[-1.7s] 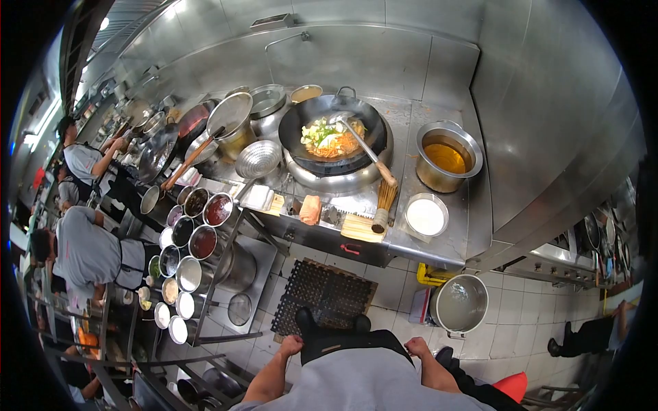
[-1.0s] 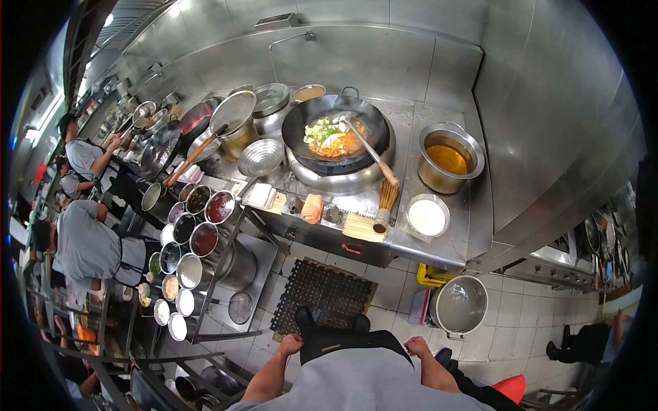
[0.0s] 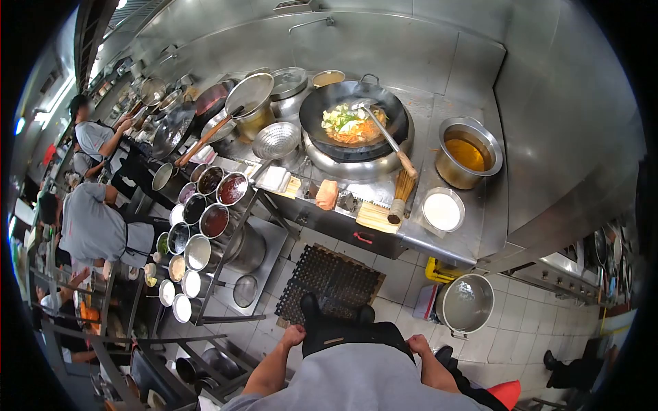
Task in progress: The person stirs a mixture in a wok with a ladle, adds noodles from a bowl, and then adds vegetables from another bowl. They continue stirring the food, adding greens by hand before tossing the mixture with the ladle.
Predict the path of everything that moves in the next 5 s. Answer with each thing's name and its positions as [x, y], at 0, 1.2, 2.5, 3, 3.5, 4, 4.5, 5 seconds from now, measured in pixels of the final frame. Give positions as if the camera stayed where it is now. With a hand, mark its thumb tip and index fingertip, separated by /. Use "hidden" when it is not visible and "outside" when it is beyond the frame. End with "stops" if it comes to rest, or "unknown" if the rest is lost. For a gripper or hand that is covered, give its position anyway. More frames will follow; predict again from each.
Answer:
orange cloth: [327, 194] [327, 194] [315, 211] [316, 211] [293, 224] [258, 235] [247, 246] [262, 232]
left hand: [305, 332]/[304, 331] [299, 327]/[298, 325] [279, 195]/[290, 183] [290, 194]/[300, 187] [287, 204]/[295, 195] [249, 210]/[268, 211] [241, 223]/[259, 224] [263, 210]/[280, 212]
right hand: [407, 339]/[407, 341] [402, 329]/[403, 332] [299, 188]/[302, 178] [306, 177]/[307, 175] [289, 194]/[287, 197] [357, 241]/[357, 243] [368, 234]/[371, 235] [368, 238]/[369, 237]

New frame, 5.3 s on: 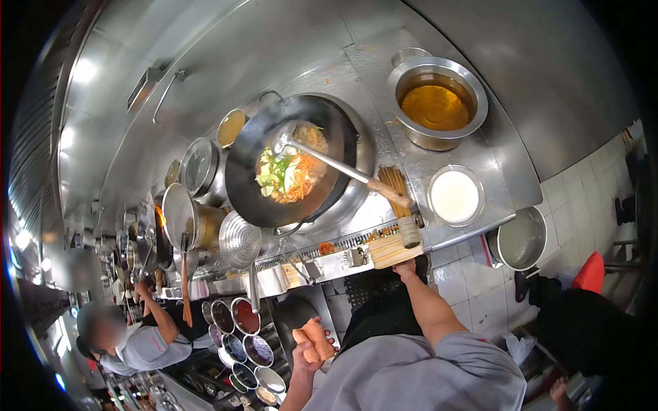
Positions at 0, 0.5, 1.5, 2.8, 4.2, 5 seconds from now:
orange cloth: [315, 340] [334, 329] [336, 314] [301, 284] [291, 236] [290, 237]
left hand: [310, 342]/[318, 319] [331, 329]/[335, 307] [328, 311]/[337, 293] [291, 277]/[302, 267] [286, 223]/[293, 220] [283, 220]/[293, 222]
right hand: [393, 256]/[394, 254] [388, 258]/[397, 251] [390, 257]/[398, 250] [303, 277]/[305, 270] [393, 261]/[394, 257] [395, 251]/[396, 249]

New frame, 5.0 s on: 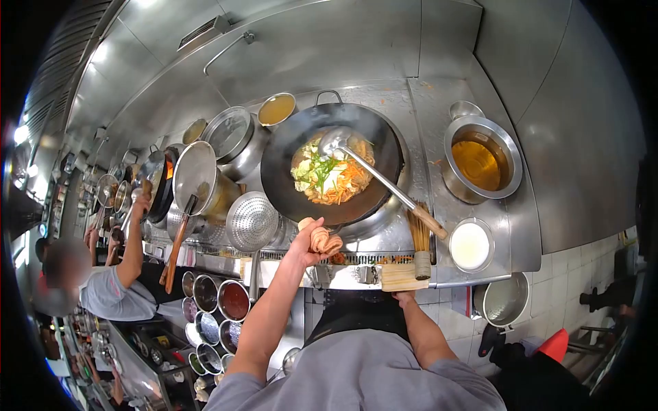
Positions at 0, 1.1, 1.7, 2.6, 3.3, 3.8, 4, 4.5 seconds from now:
orange cloth: [322, 238] [328, 234] [326, 234] [335, 241] [331, 286] [324, 285] [330, 269] [329, 244]
black wok: [331, 164] [332, 165] [332, 163] [332, 168] [328, 192] [334, 203] [335, 184] [334, 169]
steel ladle with wooden handle: [383, 181] [375, 171] [362, 191] [401, 223] [399, 239] [398, 248] [391, 230] [381, 193]
noodle and vegetable mixture: [331, 171] [331, 171] [326, 166] [330, 168] [324, 176] [332, 185] [334, 178] [330, 172]
left hand: [322, 219]/[329, 225] [324, 222]/[328, 220] [326, 221]/[330, 221] [329, 229]/[336, 229] [323, 268]/[331, 270] [320, 273]/[329, 276] [322, 260]/[332, 265] [325, 229]/[335, 232]
right hand: [396, 278]/[397, 277] [394, 201]/[395, 184] [385, 220]/[388, 202] [435, 249]/[432, 230] [434, 270]/[433, 256] [429, 279]/[429, 265] [421, 268]/[423, 257] [403, 234]/[406, 217]

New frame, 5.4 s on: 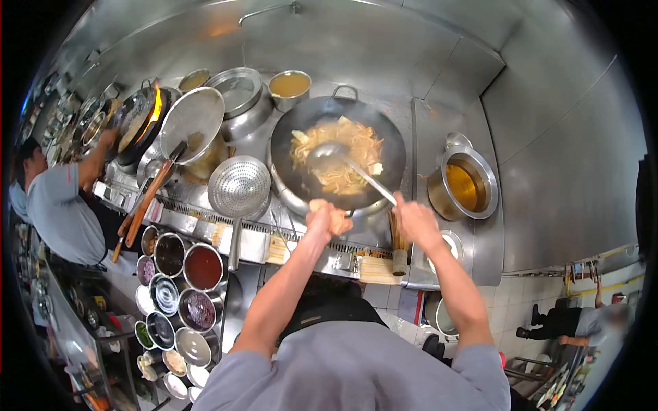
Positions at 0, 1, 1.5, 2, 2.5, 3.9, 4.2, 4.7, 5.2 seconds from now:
orange cloth: [332, 217] [326, 250] [322, 256] [320, 246] [329, 217] [334, 227] [330, 273] [323, 279] [321, 280]
black wok: [338, 153] [340, 187] [337, 193] [338, 179] [336, 157] [344, 167] [341, 188] [335, 192] [333, 196]
steel ladle with wooden handle: [379, 189] [412, 244] [406, 246] [399, 228] [376, 201] [421, 229] [412, 236] [408, 243] [403, 237]
noodle and vegetable mixture: [336, 154] [348, 181] [341, 188] [335, 183] [332, 163] [351, 172] [355, 162] [345, 169] [341, 164]
left hand: [330, 206]/[334, 207] [326, 231]/[336, 238] [321, 239]/[331, 245] [322, 236]/[325, 238] [330, 203]/[333, 204] [332, 209]/[341, 212] [329, 247]/[336, 258] [317, 254]/[325, 260] [317, 255]/[326, 255]
right hand: [405, 211]/[408, 199] [441, 263]/[440, 256] [440, 273]/[440, 261] [430, 266]/[431, 251] [404, 223]/[407, 212] [451, 249]/[449, 239] [439, 257]/[439, 250] [437, 260]/[438, 253] [433, 262]/[435, 254]

